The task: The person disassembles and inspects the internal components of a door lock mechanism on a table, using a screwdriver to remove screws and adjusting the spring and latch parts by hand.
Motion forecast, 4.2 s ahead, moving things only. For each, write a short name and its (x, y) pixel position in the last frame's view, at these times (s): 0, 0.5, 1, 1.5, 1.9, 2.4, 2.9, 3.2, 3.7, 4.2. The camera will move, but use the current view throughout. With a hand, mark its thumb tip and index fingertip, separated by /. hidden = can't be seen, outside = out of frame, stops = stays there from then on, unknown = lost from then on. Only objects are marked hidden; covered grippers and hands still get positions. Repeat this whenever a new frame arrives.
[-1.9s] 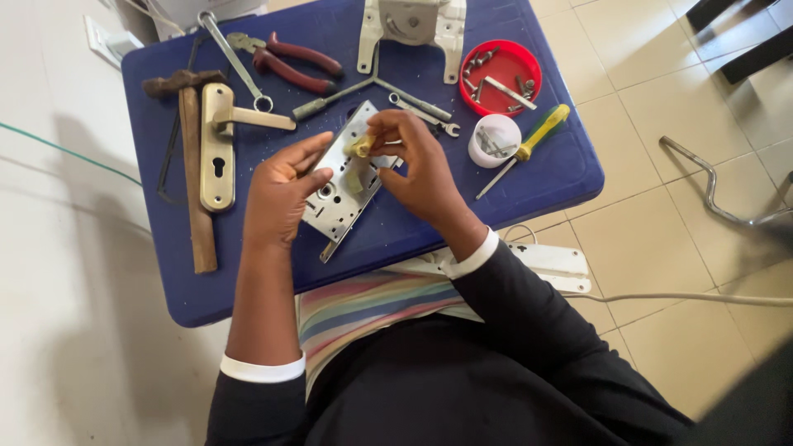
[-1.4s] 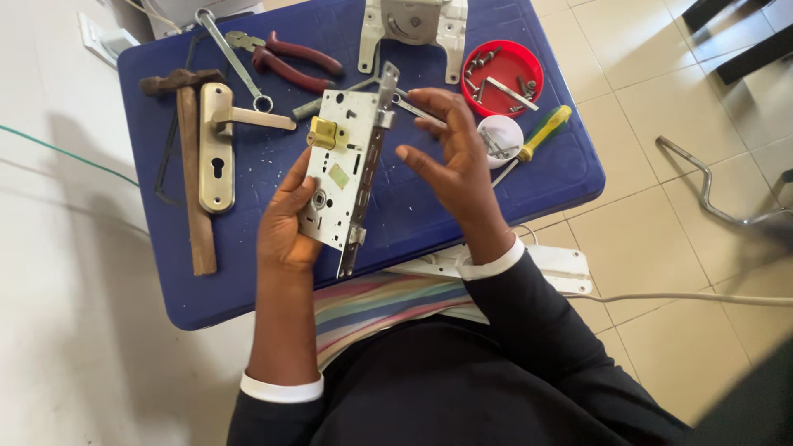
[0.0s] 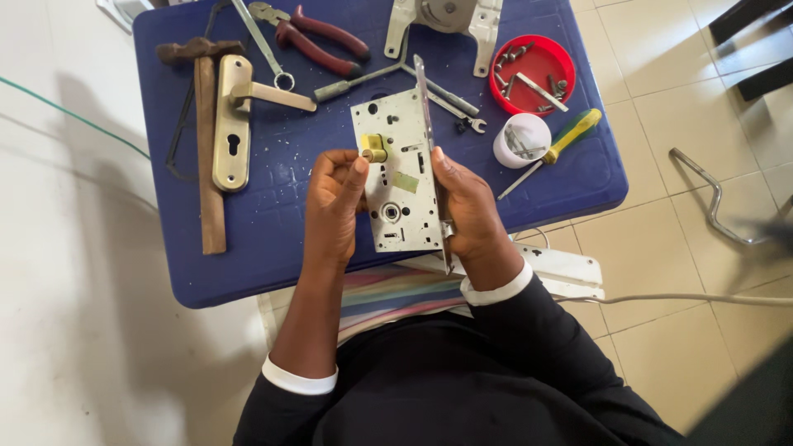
left hand: (361, 160)/(361, 156) (367, 167)/(361, 139) (360, 174)/(367, 143) (363, 168)/(375, 144) (372, 169)/(369, 141) (379, 172)/(372, 136) (387, 186)/(363, 130) (385, 185)/(359, 128) (378, 185)/(358, 127) (361, 178)/(364, 130)
right hand: (442, 149)/(406, 152) (435, 151)/(403, 152) (422, 156)/(405, 145) (425, 150)/(404, 146) stops

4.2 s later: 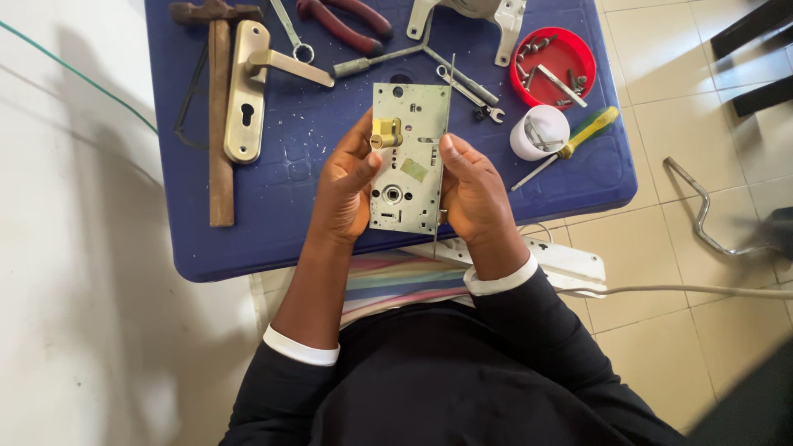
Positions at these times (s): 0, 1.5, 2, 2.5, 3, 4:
left hand: (381, 156)/(383, 108) (394, 139)/(398, 120) (374, 129)/(389, 123) (382, 133)/(391, 124) (381, 135)/(386, 122) (386, 140)/(391, 115)
right hand: (450, 138)/(421, 136) (456, 130)/(425, 130) (447, 134)/(419, 119) (444, 137)/(417, 123) (443, 135)/(416, 122) (445, 138)/(418, 131)

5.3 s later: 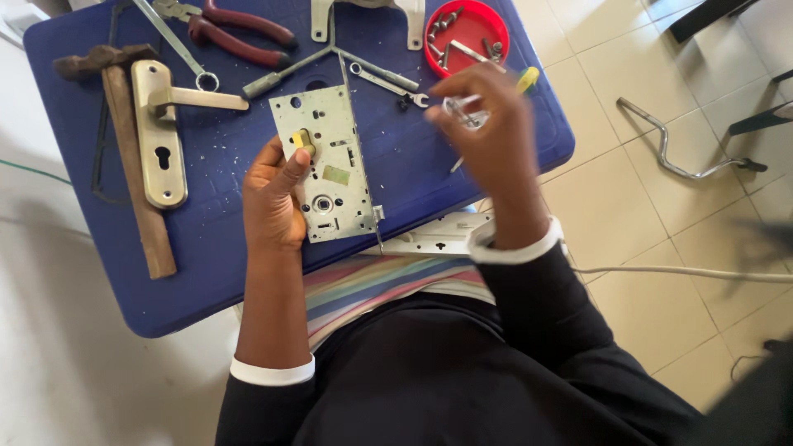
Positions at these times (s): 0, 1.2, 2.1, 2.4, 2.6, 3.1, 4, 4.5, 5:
long thin screw: hidden (385, 110) (362, 136) (361, 135) (360, 135) (347, 133) (333, 129) stops
left hand: (306, 153)/(301, 132) (288, 156)/(294, 133) (312, 165)/(308, 136) (308, 164)/(307, 137) (308, 163)/(306, 136) (289, 160)/(299, 138) (266, 152)/(292, 142) stops
right hand: (435, 116)/(441, 97) (411, 113)/(415, 106) (369, 135)/(368, 124) (369, 134)/(372, 127) (366, 134)/(369, 128) (355, 133)/(353, 124) (338, 126)/(348, 121) (340, 127)/(347, 122) (337, 132)/(342, 126)

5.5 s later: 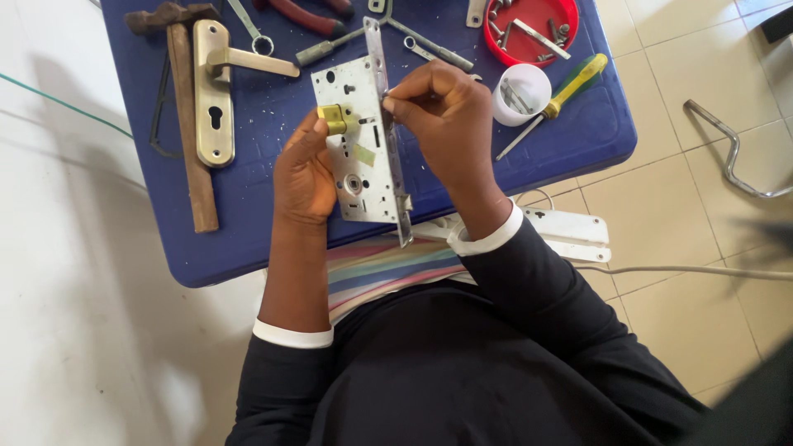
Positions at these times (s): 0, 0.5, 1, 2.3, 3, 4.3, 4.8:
left hand: (318, 121)/(338, 104) (313, 118)/(333, 98) (322, 123)/(330, 99) (332, 118)/(346, 97) (347, 125)/(356, 96) stops
right hand: (387, 102)/(396, 99) (389, 104)/(383, 90) (399, 101)/(383, 82) (415, 106)/(405, 90) (414, 108)/(415, 107) (415, 106)/(420, 115) (540, 74)/(535, 66)

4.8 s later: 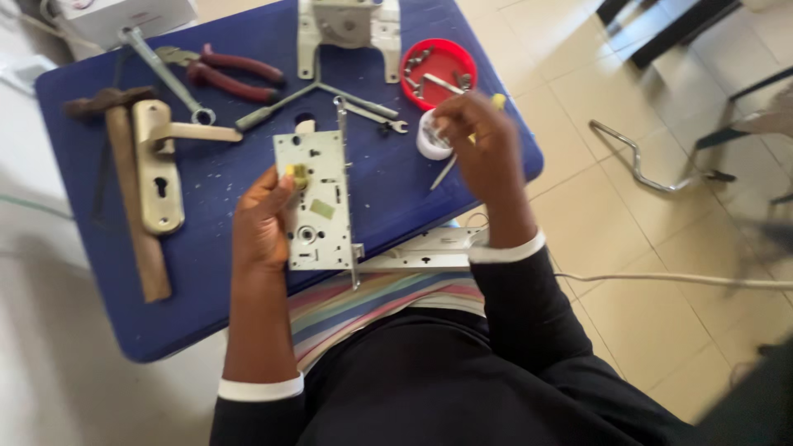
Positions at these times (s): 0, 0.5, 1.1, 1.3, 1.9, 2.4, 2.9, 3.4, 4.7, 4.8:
metal mortise lock with brass cylinder: (316, 199) (319, 198) (307, 197) (304, 194) (305, 195) (307, 194) (307, 194) (305, 193) (297, 186) (296, 184)
yellow and green screwdriver: (451, 164) (474, 140) (462, 148) (420, 167) (417, 174) (420, 173) (419, 174) (415, 181) (402, 156) (402, 156)
left hand: (289, 181)/(300, 161) (289, 175)/(302, 160) (269, 175)/(289, 158) (266, 170)/(287, 154) (270, 170)/(286, 152) (274, 169)/(289, 150) (277, 171)/(291, 151) (276, 172)/(288, 149) (256, 167)/(275, 154) (257, 166)/(274, 151)
right hand: (445, 124)/(440, 118) (481, 148)/(470, 128) (470, 168)/(468, 135) (432, 184)/(427, 150) (430, 192)/(424, 159) (433, 191)/(427, 158) (434, 192)/(428, 160) (430, 202)/(434, 168) (433, 168)/(447, 130) (435, 161)/(449, 126)

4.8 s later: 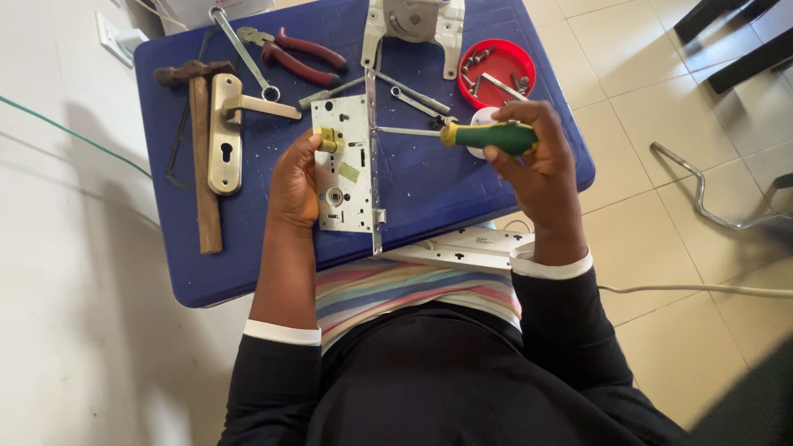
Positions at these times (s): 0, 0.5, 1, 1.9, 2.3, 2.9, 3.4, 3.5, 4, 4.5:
right hand: (484, 148)/(502, 115) (495, 135)/(508, 114) (494, 125)/(497, 118) (481, 147)/(499, 111) (479, 136)/(494, 111) (482, 128)/(493, 106) (485, 138)/(499, 111) (481, 140)/(499, 108) (469, 140)/(484, 109) (478, 141)/(482, 110)

